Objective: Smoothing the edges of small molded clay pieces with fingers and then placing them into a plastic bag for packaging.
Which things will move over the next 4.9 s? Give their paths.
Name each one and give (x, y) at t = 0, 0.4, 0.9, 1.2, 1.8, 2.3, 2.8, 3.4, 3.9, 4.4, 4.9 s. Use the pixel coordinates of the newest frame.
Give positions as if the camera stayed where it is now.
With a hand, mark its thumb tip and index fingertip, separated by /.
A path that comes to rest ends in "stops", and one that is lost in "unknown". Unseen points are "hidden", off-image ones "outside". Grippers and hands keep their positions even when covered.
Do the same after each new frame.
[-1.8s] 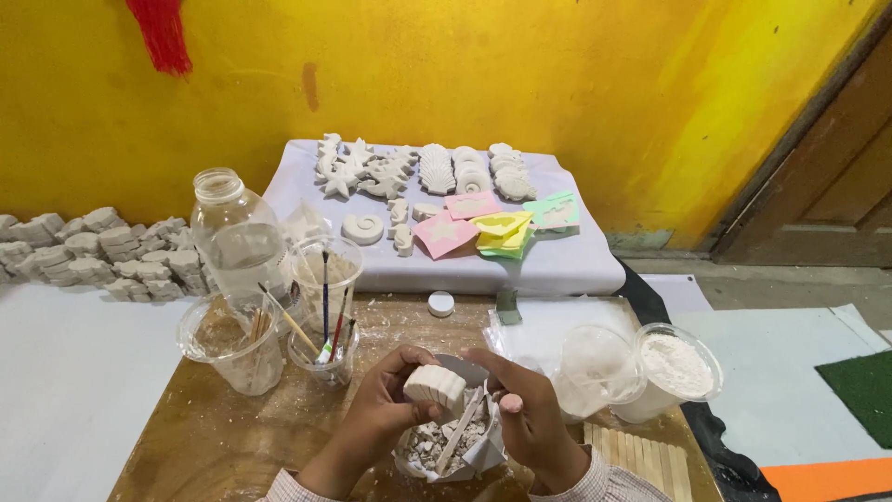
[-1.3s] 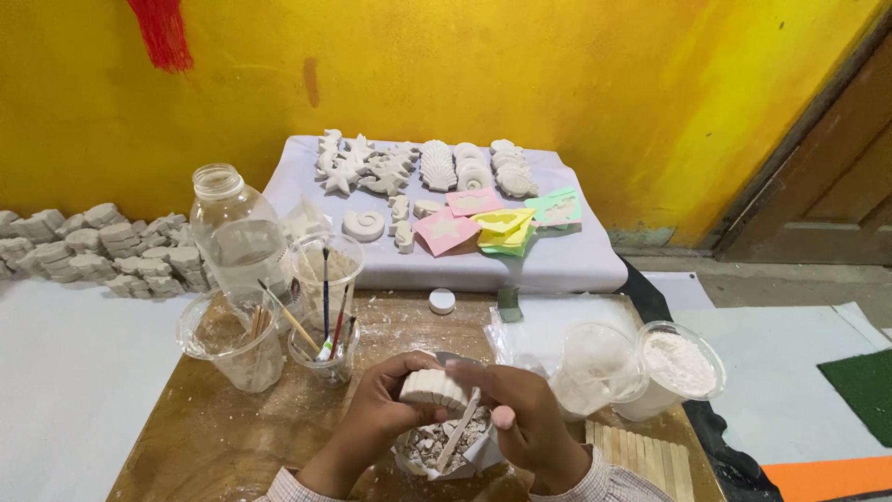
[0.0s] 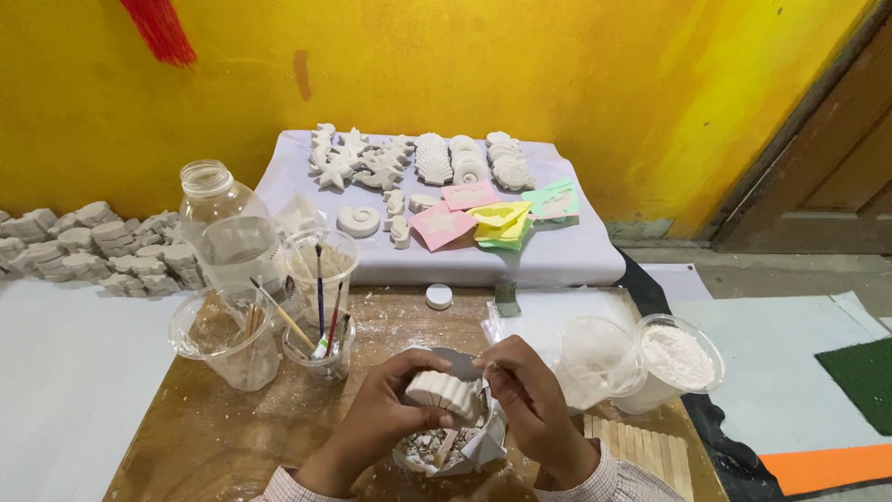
white ribbed shell-shaped clay piece: (443, 395) (441, 389) (440, 387) (442, 393) (436, 385) (437, 387) (437, 390) (439, 391) (449, 403) (460, 421) (457, 418)
left hand: (454, 425)/(447, 374) (457, 416)/(432, 363) (460, 410)/(440, 378) (457, 417)/(451, 379) (459, 410)/(435, 372) (460, 411)/(441, 380) (463, 412)/(442, 384) (463, 412)/(443, 381) (465, 435)/(457, 386) (470, 462)/(455, 377) (464, 454)/(449, 371)
right hand: (495, 370)/(475, 367) (507, 411)/(447, 366) (502, 388)/(467, 343) (497, 363)/(481, 359) (499, 422)/(453, 376) (501, 408)/(456, 377) (496, 417)/(464, 393) (498, 419)/(464, 396) (491, 372)/(472, 367) (461, 387)/(449, 381) (464, 386)/(454, 380)

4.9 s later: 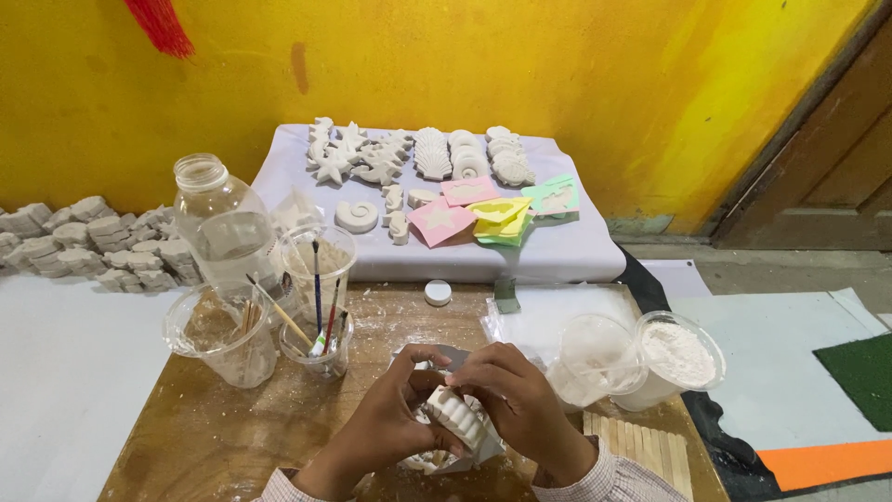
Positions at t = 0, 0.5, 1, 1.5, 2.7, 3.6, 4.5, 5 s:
white ribbed shell-shaped clay piece: (456, 416) (451, 409) (446, 404) (439, 396) (437, 393) (432, 391) (428, 388) (425, 383)
left hand: (463, 452)/(448, 368) (459, 446)/(438, 368) (456, 438)/(435, 363) (454, 427)/(433, 366) (450, 423)/(434, 373) (446, 422)/(430, 372) (440, 413)/(417, 365) (433, 405)/(413, 362)

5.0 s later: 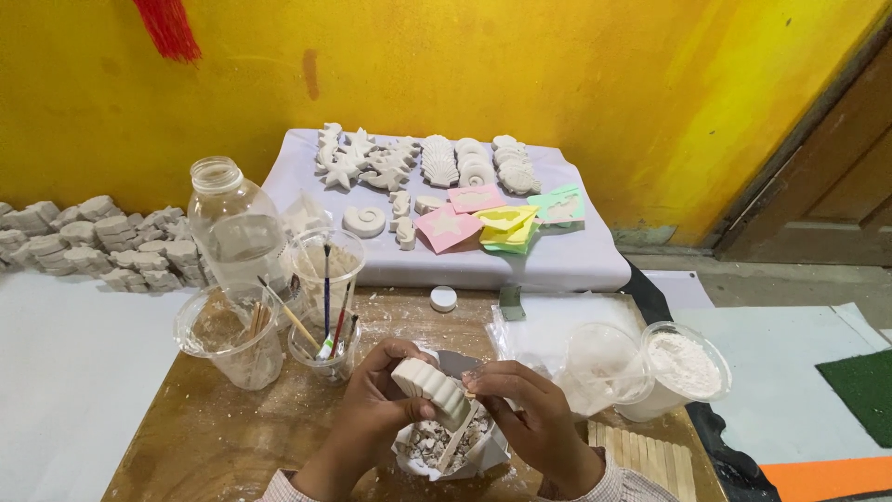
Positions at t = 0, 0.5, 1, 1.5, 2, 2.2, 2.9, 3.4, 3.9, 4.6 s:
white ribbed shell-shaped clay piece: (432, 390) (431, 380) (420, 362) (432, 370) (426, 364) (438, 368) (437, 376) (438, 380) (443, 388) (448, 393)
left hand: (441, 413)/(420, 369) (424, 384)/(419, 355) (410, 363)/(405, 336) (443, 385)/(414, 347) (441, 377)/(411, 341) (449, 388)/(424, 341) (455, 401)/(426, 349) (460, 408)/(429, 351) (465, 410)/(436, 358) (472, 420)/(441, 360)
right hand: (480, 394)/(470, 387) (477, 397)/(475, 390) (484, 392)/(479, 382) (498, 389)/(476, 322) (491, 397)/(460, 342) (501, 409)/(454, 361) (504, 388)/(458, 353) (523, 397)/(457, 374) (518, 403)/(467, 389) (523, 394)/(473, 356)

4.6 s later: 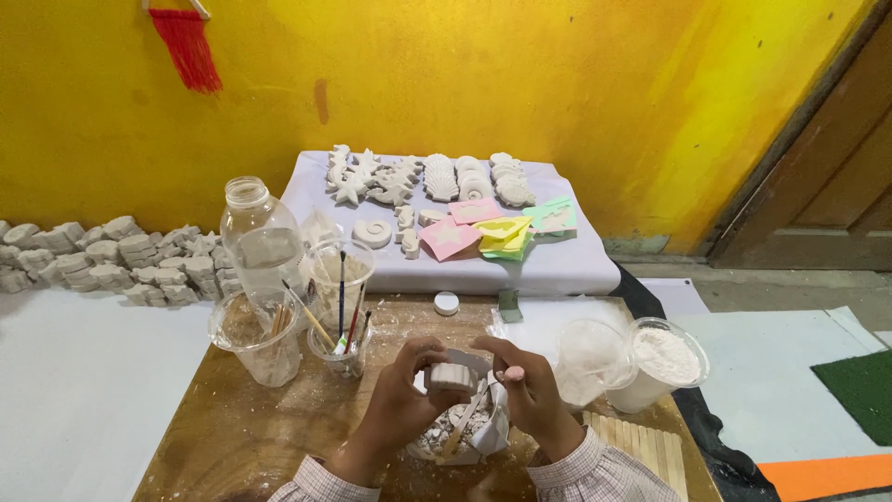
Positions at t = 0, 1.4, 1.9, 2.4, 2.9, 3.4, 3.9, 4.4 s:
white ribbed shell-shaped clay piece: (450, 378) (441, 380) (447, 379) (452, 358) (452, 368) (453, 371) (450, 374) (452, 378)
left hand: (472, 401)/(444, 349) (469, 395)/(444, 346) (471, 396)/(445, 345) (456, 376)/(446, 358) (456, 387)/(449, 363) (455, 389)/(449, 363) (454, 392)/(454, 369) (457, 394)/(458, 365)
right hand: (515, 372)/(472, 345) (470, 405)/(438, 375) (478, 410)/(461, 337) (477, 364)/(473, 337) (509, 386)/(470, 351) (513, 373)/(475, 335) (506, 401)/(462, 364) (493, 375)/(468, 336)

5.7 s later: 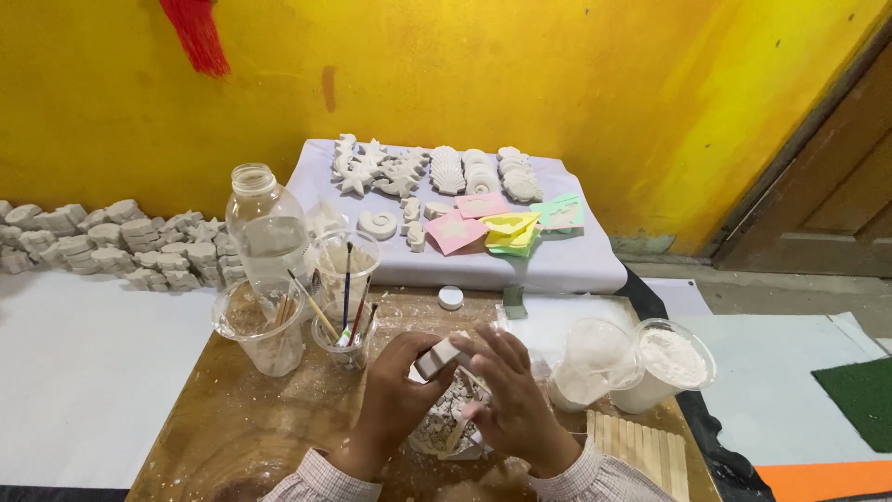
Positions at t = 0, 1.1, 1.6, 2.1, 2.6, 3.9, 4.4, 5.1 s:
white ribbed shell-shaped clay piece: (440, 357) (456, 354) (455, 354) (462, 360) (465, 367) (451, 353) (442, 342) (463, 354)
thin wooden stick: hidden (491, 396) (487, 391) (492, 392) (497, 393) hidden hidden (487, 338)
left hand: (456, 366)/(445, 346) (459, 371)/(456, 346) (457, 371)/(455, 346) (465, 377)/(458, 357) (466, 378)/(463, 357) (442, 365)/(449, 360) (442, 362)/(441, 346) (451, 374)/(462, 355)
right hand: (462, 410)/(466, 353) (524, 373)/(520, 314) (504, 389)/(492, 333) (507, 380)/(500, 314) (513, 386)/(489, 327) (469, 392)/(482, 389) (485, 388)/(486, 387) (511, 344)/(501, 335)

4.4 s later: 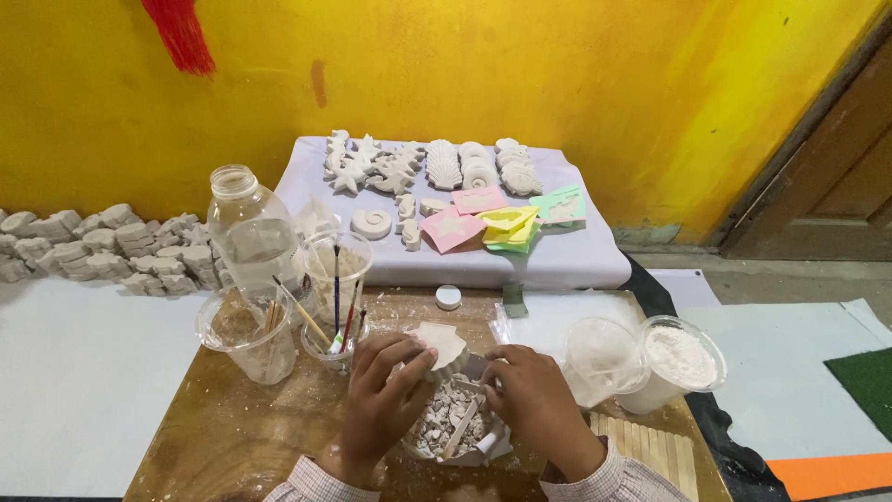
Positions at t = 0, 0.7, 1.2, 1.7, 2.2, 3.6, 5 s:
white ribbed shell-shaped clay piece: (436, 349) (458, 361) (460, 361) (459, 360) (457, 357) (458, 356) (463, 363)
left hand: (437, 369)/(434, 353) (447, 381)/(457, 361) (447, 380)/(456, 364) (446, 377)/(456, 364) (445, 374)/(454, 360) (445, 376)/(454, 358) (450, 381)/(457, 367)
right hand: (484, 393)/(486, 391) (509, 349)/(498, 339) (502, 356)/(492, 343) (505, 356)/(491, 342) (499, 358)/(489, 342) (498, 357)/(490, 340) (507, 356)/(490, 349)

